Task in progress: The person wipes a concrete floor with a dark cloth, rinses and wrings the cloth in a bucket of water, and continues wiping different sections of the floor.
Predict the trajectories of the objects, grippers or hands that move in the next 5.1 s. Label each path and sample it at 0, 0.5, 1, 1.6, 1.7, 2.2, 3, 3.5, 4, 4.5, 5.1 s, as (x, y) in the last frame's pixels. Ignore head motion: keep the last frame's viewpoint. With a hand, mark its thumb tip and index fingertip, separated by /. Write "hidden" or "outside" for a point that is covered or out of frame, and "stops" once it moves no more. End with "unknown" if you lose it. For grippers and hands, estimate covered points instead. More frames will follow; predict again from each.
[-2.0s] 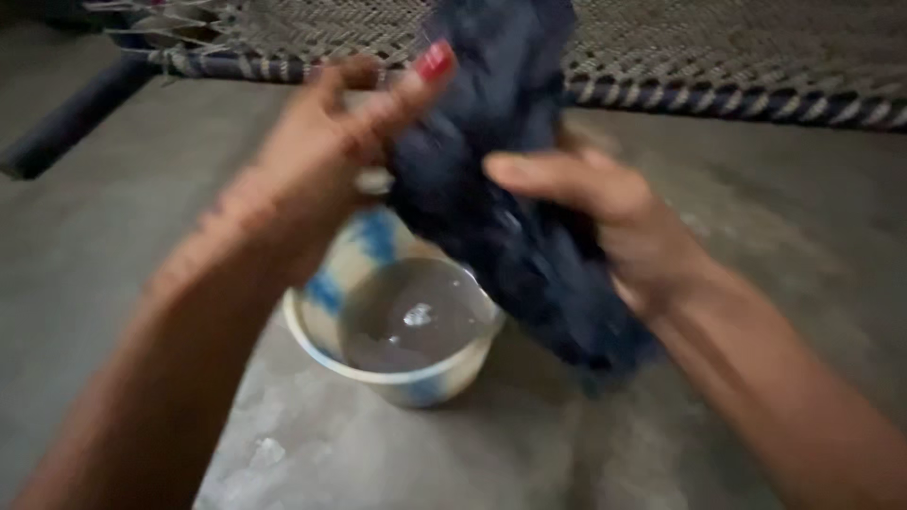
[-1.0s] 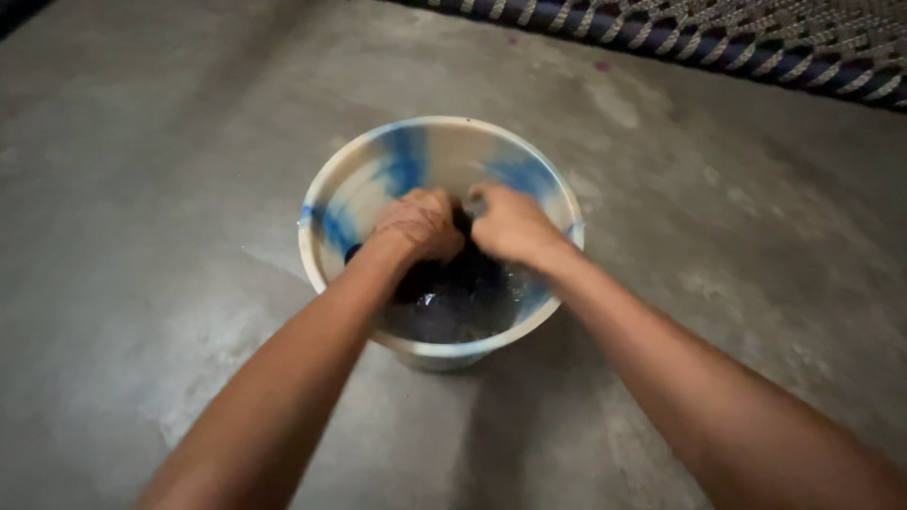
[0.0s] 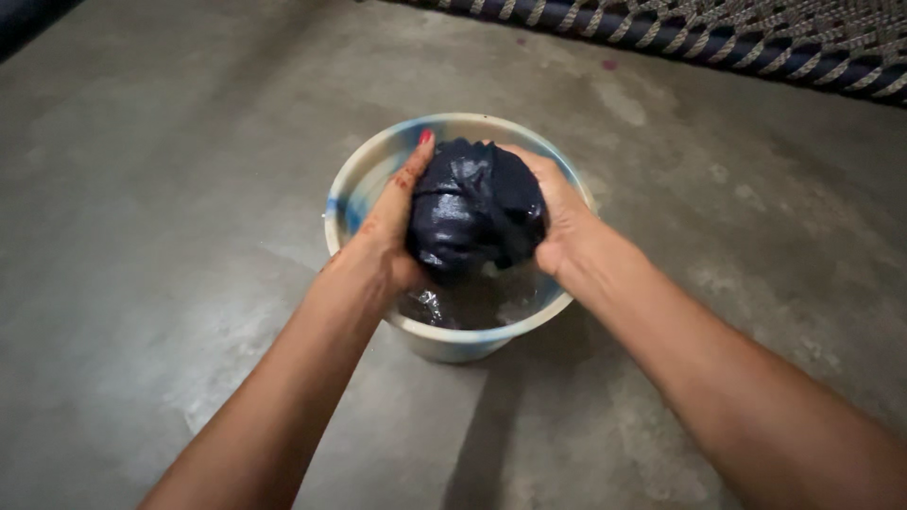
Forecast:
dark navy cloth: (475, 208) (456, 211) (496, 187) (469, 213) (458, 212) (440, 254) (663, 282) (767, 344) (724, 288) (644, 412) (597, 393)
left hand: (433, 135)/(473, 163) (439, 140)/(420, 136) (501, 125)/(479, 103) (449, 158)/(458, 161) (452, 163)/(458, 164) (464, 192)/(479, 211) (678, 189)/(664, 187) (885, 274)/(859, 253) (730, 199)/(655, 190) (609, 364)/(565, 319) (606, 380)/(588, 311)
right hand: (491, 139)/(474, 152) (526, 152)/(489, 203) (500, 149)/(469, 174) (493, 157)/(508, 162) (477, 153)/(500, 151) (428, 202)/(463, 198) (897, 273)/(865, 291) (759, 398)/(757, 322) (822, 287)/(805, 272) (700, 352)/(690, 304) (596, 349)/(627, 296)

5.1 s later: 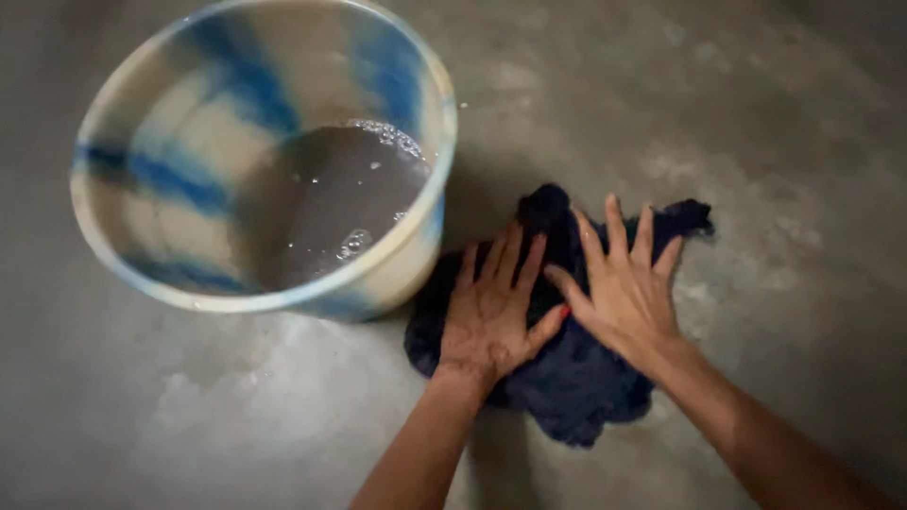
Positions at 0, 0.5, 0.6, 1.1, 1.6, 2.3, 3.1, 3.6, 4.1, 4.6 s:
dark navy cloth: (556, 323) (551, 291) (554, 296) (569, 298) (556, 431) (703, 362) (566, 500) (834, 369) outside outside
left hand: (563, 308)/(534, 232) (568, 301)/(538, 229) (570, 301)/(543, 229) (564, 295)/(539, 235) (548, 468)/(540, 386) (695, 390)/(700, 309) (521, 509)/(537, 461) (851, 406)/(836, 310) outside outside
right hand: (550, 274)/(577, 206) (569, 271)/(571, 221) (573, 277)/(574, 229) (569, 278)/(586, 228) (541, 449)/(580, 388) (692, 353)/(736, 310) outside/(580, 475) (842, 372)/(894, 329) outside outside

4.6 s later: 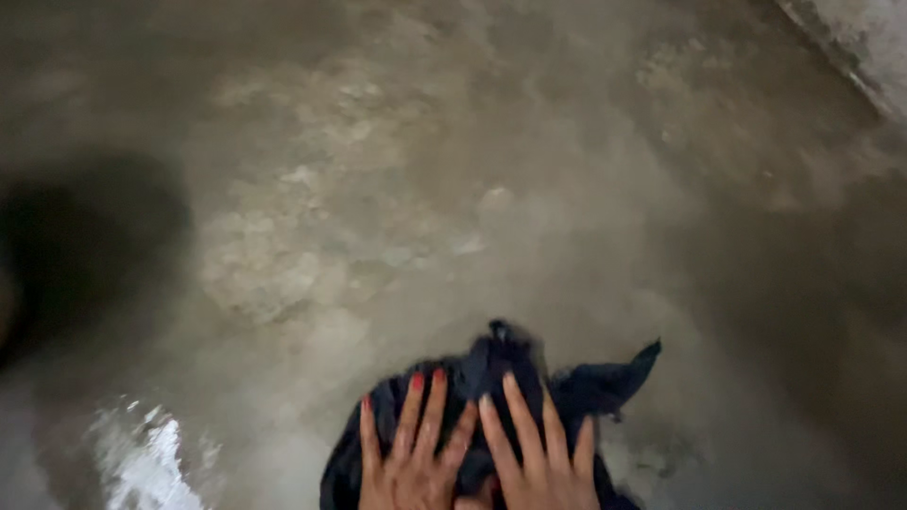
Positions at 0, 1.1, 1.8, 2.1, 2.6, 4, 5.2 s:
dark navy cloth: (475, 432) (689, 345) (517, 441) (418, 283) (399, 344) (519, 428) (431, 439)
left hand: (474, 451)/(470, 388) (697, 368)/(691, 296) (505, 485)/(507, 406) (418, 308)/(410, 243) (403, 369)/(381, 304) (525, 470)/(513, 379) (455, 481)/(413, 394)
right hand: (479, 461)/(490, 391) (698, 352)/(724, 309) (510, 469)/(530, 398) (416, 287)/(430, 237) (404, 348)/(412, 294) (521, 443)/(539, 384) (438, 455)/(442, 391)

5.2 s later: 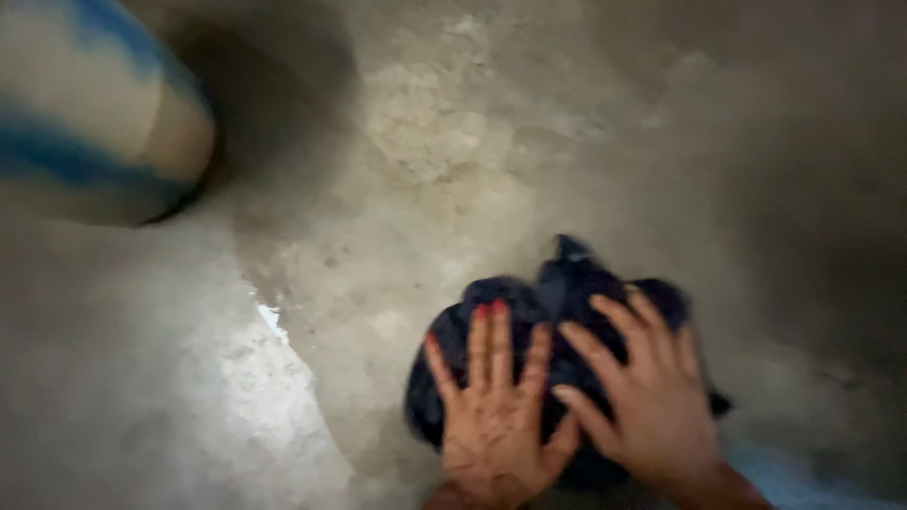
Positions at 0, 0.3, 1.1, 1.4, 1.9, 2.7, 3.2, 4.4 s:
dark navy cloth: (553, 368) (657, 248) (678, 284) (692, 336) (688, 177) (557, 357) (409, 164) (664, 147)
left hand: (575, 415)/(536, 318) (669, 291)/(656, 197) (685, 336)/(678, 233) (611, 339)/(613, 256) (528, 205)/(515, 153) (453, 189)/(427, 132) (207, 184)/(192, 145) (493, 253)/(454, 187)
right hand: (559, 387)/(569, 319) (666, 255)/(691, 199) (677, 307)/(711, 242) (634, 437)/(653, 325) (646, 212)/(657, 164) (510, 419)/(524, 330) (367, 225)/(359, 170) (606, 181)/(633, 144)

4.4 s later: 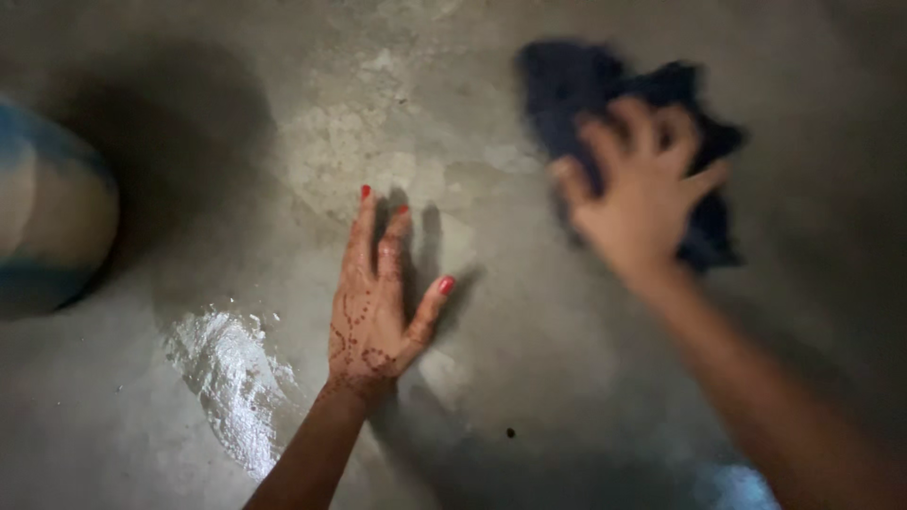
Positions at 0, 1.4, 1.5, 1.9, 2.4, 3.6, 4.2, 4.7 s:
dark navy cloth: (626, 142) (687, 309) (722, 350) outside outside hidden hidden outside
left hand: (449, 276)/(402, 206) (438, 260)/(416, 200) (449, 265)/(424, 198) (734, 259)/(719, 167) (794, 257)/(767, 163) unknown
right hand: (568, 179)/(593, 138) (642, 361)/(660, 311) (694, 398)/(711, 346) outside outside unknown

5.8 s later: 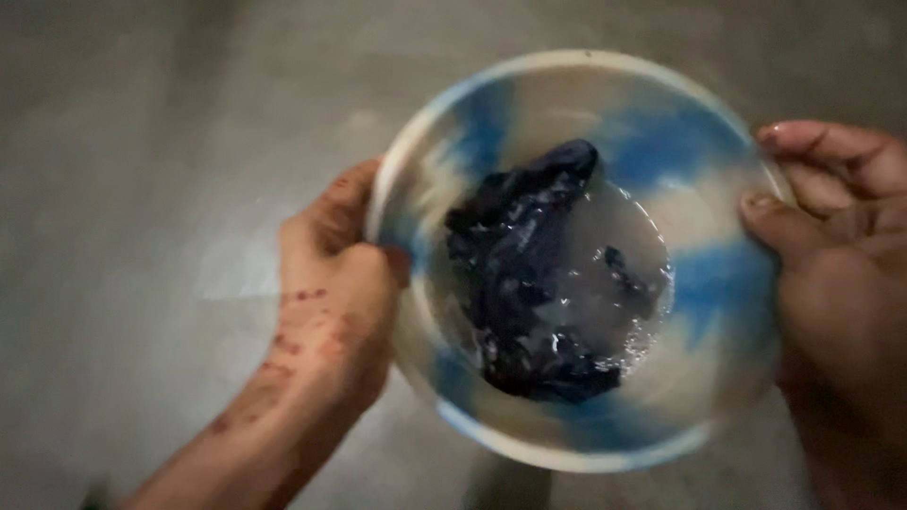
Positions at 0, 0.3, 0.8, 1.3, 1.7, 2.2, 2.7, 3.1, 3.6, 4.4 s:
dark navy cloth: (527, 276) (527, 276) (527, 276) (527, 276) (527, 276) (110, 269) (51, 315) outside outside outside
cream and blue plastic bucket: (581, 262) (503, 224) (200, 233) outside outside outside stops
left hand: (393, 262)/(411, 161) (309, 269)/(316, 160) (70, 283)/(85, 175) outside outside (116, 302)/(98, 185) (118, 291)/(87, 261) outside outside outside
right hand: (757, 184)/(774, 130) (685, 138)/(712, 99) (429, 117)/(407, 75) (281, 81)/(223, 70) (182, 115)/(131, 123) outside outside/(73, 139) outside outside outside

